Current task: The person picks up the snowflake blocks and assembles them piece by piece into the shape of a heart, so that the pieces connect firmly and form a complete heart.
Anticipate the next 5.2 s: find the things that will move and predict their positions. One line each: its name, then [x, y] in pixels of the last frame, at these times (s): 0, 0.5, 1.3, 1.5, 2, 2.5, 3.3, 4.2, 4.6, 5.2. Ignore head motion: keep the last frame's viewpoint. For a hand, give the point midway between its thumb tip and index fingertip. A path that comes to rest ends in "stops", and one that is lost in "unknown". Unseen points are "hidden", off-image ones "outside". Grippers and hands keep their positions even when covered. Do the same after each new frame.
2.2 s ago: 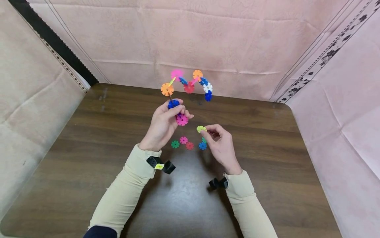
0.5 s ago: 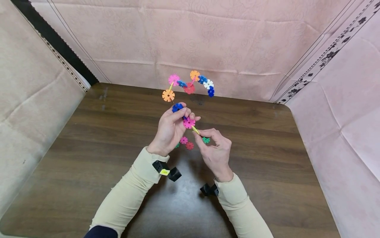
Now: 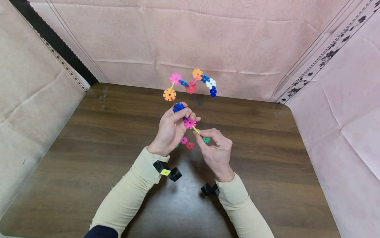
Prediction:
multicolored snowflake block assembly: [191, 87] [192, 86] [198, 92] [197, 92] [199, 95] [194, 89] [186, 102] [180, 100] [177, 101] [180, 104]
yellow-green snowflake block: [196, 130] [196, 129] [192, 134] [191, 134] [191, 135] [197, 131] [213, 127] [217, 121] [213, 120] [216, 121]
left hand: [186, 108] [186, 108] [187, 111] [185, 111] [187, 112] [188, 106] [170, 94] [171, 97] [168, 98] [172, 99]
right hand: [194, 133] [194, 133] [191, 140] [191, 137] [190, 135] [194, 131] [210, 126] [210, 125] [202, 140] [202, 146]

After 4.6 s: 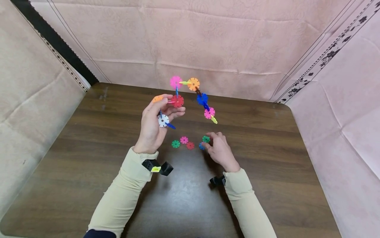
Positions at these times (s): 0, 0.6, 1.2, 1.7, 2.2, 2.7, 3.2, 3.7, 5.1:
multicolored snowflake block assembly: [178, 101] [180, 104] [182, 105] [182, 106] [182, 107] [182, 107] [181, 107] [183, 108] [185, 110]
yellow-green snowflake block: [214, 120] [216, 121] [219, 121] [219, 121] [220, 124] [219, 126] [218, 125] [221, 126] [222, 127]
light blue snowflake block: [202, 146] [203, 144] [202, 143] [202, 142] [202, 142] [202, 143] [190, 141] [186, 139] [190, 137]
left hand: [169, 98] [173, 99] [174, 102] [174, 103] [173, 103] [173, 104] [172, 104] [174, 105] [176, 106]
right hand: [202, 139] [202, 146] [201, 147] [202, 147] [202, 146] [202, 145] [188, 144] [185, 141] [187, 138]

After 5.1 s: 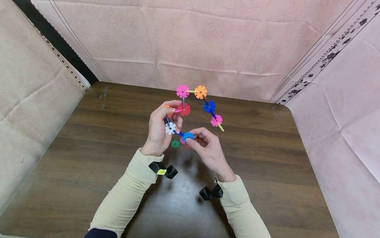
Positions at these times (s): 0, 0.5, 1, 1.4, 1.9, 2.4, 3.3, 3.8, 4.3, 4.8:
multicolored snowflake block assembly: [184, 110] [184, 111] [184, 110] [184, 111] [183, 110] [183, 108] [186, 112] [187, 112] [195, 111] [194, 108]
yellow-green snowflake block: [221, 128] [221, 129] [221, 128] [221, 129] [221, 128] [220, 126] [221, 133] [222, 131] [220, 137] [221, 139]

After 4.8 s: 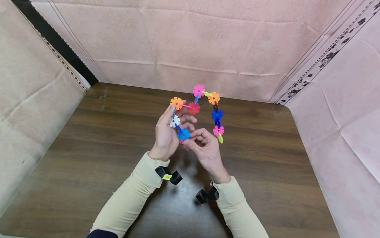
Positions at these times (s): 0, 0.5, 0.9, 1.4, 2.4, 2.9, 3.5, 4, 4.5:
multicolored snowflake block assembly: [194, 108] [185, 105] [185, 105] [181, 104] [179, 103] [182, 105] [186, 106] [183, 104] [174, 101]
yellow-green snowflake block: [220, 139] [213, 135] [212, 134] [209, 131] [213, 123] [214, 126] [214, 129] [211, 132] [203, 127]
light blue snowflake block: [184, 135] [175, 133] [175, 134] [173, 132] [176, 135] [177, 137] [180, 132] [175, 132] [168, 129]
red snowflake block: [188, 147] [188, 147] [190, 145] [189, 145] [183, 143] [183, 144] [183, 138] [180, 139] [172, 136]
left hand: [178, 104] [170, 102] [171, 102] [170, 103] [168, 104] [172, 108] [175, 104] [173, 104] [165, 102]
right hand: [186, 139] [188, 147] [187, 146] [187, 147] [181, 146] [180, 147] [183, 142] [178, 145] [178, 146]

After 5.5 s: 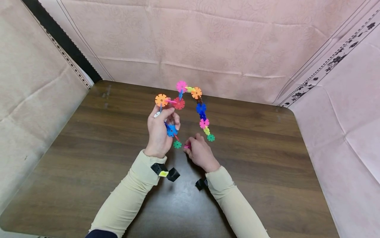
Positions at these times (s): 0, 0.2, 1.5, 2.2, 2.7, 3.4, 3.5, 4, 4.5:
multicolored snowflake block assembly: [179, 103] [179, 103] [179, 103] [180, 105] [182, 106] [191, 106] [191, 106] [179, 101] [176, 102]
light blue snowflake block: [172, 130] [171, 130] [172, 130] [173, 132] [175, 131] [180, 129] [181, 130] [172, 124] [167, 126]
red snowflake block: [177, 138] [177, 138] [177, 138] [178, 139] [181, 139] [184, 135] [184, 135] [174, 131] [171, 133]
pink snowflake block: [187, 147] [187, 148] [184, 149] [186, 143] [189, 142] [193, 139] [192, 139] [180, 138] [176, 139]
left hand: [170, 105] [170, 105] [170, 106] [171, 108] [173, 109] [185, 107] [185, 108] [172, 104] [164, 101]
right hand: [184, 149] [185, 149] [183, 149] [186, 145] [187, 143] [190, 140] [190, 139] [183, 145] [176, 148]

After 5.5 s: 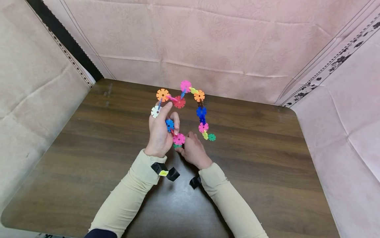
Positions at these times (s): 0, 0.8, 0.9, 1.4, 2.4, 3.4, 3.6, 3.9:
multicolored snowflake block assembly: [179, 102] [176, 101] [176, 101] [178, 102] [184, 104] [183, 99] [187, 101] [189, 102]
light blue snowflake block: [170, 125] [170, 124] [170, 125] [170, 126] [179, 126] [172, 124] [172, 125] [175, 126]
red snowflake block: [173, 133] [173, 132] [173, 133] [174, 133] [182, 133] [175, 131] [175, 132] [178, 133]
green snowflake block: [177, 146] [181, 148] [184, 147] [184, 148] [192, 145] [185, 145] [183, 148] [184, 150]
left hand: [168, 103] [169, 102] [170, 102] [171, 103] [178, 104] [176, 101] [178, 103] [183, 104]
right hand: [177, 146] [181, 150] [184, 150] [186, 151] [188, 148] [205, 135] [208, 129] [206, 134]

